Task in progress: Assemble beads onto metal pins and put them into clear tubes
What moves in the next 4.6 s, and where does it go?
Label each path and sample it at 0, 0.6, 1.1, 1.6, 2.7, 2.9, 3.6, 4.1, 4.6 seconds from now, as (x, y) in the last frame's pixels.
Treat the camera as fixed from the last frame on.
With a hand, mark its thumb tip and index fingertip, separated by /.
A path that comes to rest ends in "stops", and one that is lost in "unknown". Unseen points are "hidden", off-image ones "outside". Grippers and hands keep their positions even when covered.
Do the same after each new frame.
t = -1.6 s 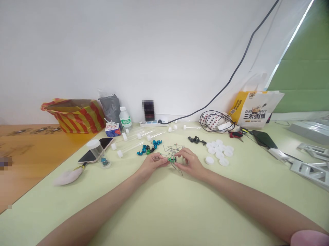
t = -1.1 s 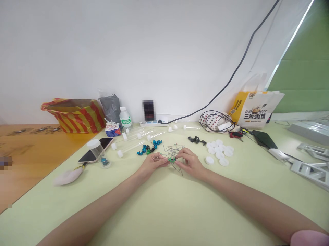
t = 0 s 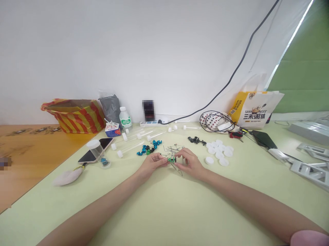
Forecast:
metal pin with green and black beads: (172, 160) (172, 160) (172, 160) (172, 160) (173, 160) (174, 163) (175, 158) (176, 154) (176, 151)
clear plastic tube: (132, 148) (132, 148) (132, 148) (132, 148) (132, 148) (132, 148) (132, 148) (136, 146) (145, 143)
left hand: (168, 160)/(164, 162) (168, 160)/(164, 162) (168, 161)/(165, 163) (168, 161)/(165, 163) (169, 161)/(166, 162) (171, 163)/(168, 165) (161, 154)/(164, 149) (139, 147)/(135, 144) (148, 147)/(148, 140)
right hand: (177, 164)/(175, 157) (177, 163)/(175, 158) (177, 163)/(175, 159) (177, 163)/(175, 158) (177, 163)/(175, 157) (176, 166)/(174, 162) (181, 160)/(178, 159) (182, 154)/(177, 154) (185, 152)/(185, 156)

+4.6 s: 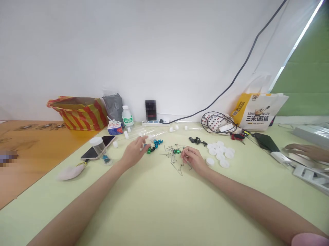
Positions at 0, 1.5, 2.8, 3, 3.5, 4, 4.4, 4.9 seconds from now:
metal pin with green and black beads: (177, 151) (173, 164) (164, 155) (164, 155) (158, 159) (158, 161) (159, 163) (159, 168)
clear plastic tube: (147, 142) (174, 162) (165, 154) (165, 153) (165, 154) (166, 157) (166, 159) (166, 164)
left hand: (149, 146)/(149, 139) (174, 168)/(173, 160) (166, 158)/(164, 152) (165, 157)/(163, 151) (166, 158)/(164, 154) (167, 160)/(168, 157) (168, 162)/(169, 157) (169, 169)/(171, 160)
right hand: (185, 152)/(185, 156) (183, 151)/(190, 159) (185, 155)/(182, 147) (183, 157)/(180, 145) (180, 163)/(176, 149) (180, 163)/(175, 155) (179, 166)/(173, 157) (178, 171)/(169, 167)

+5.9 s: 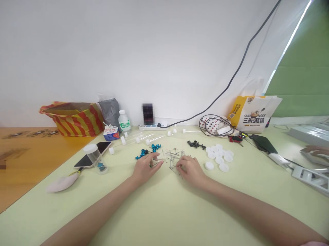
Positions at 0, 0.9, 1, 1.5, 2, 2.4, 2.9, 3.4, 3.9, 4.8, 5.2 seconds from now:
clear plastic tube: (159, 161) (161, 161) (160, 161) (162, 162) (164, 165) (164, 163) (163, 161) (164, 160) (165, 163) (166, 166) (166, 168)
small white tube cap: (208, 150) (208, 150) (208, 150) (208, 150) (208, 150) (208, 150) (207, 145) (201, 137) (178, 153) (177, 161) (177, 162)
left hand: (161, 162)/(159, 155) (162, 163)/(160, 157) (162, 164)/(161, 157) (163, 165)/(163, 158) (164, 169)/(165, 161) (164, 167)/(164, 160) (163, 166)/(163, 159) (162, 166)/(163, 159) (164, 167)/(164, 160) (166, 171)/(168, 164) (165, 171)/(168, 164)
right hand: (180, 166)/(178, 168) (178, 164)/(178, 164) (178, 164)/(178, 165) (185, 162)/(181, 162) (176, 159)/(175, 159) (183, 152)/(182, 154) (207, 150)/(207, 144) (200, 139)/(198, 139) (178, 155)/(175, 152) (176, 169)/(174, 160) (175, 170)/(174, 161)

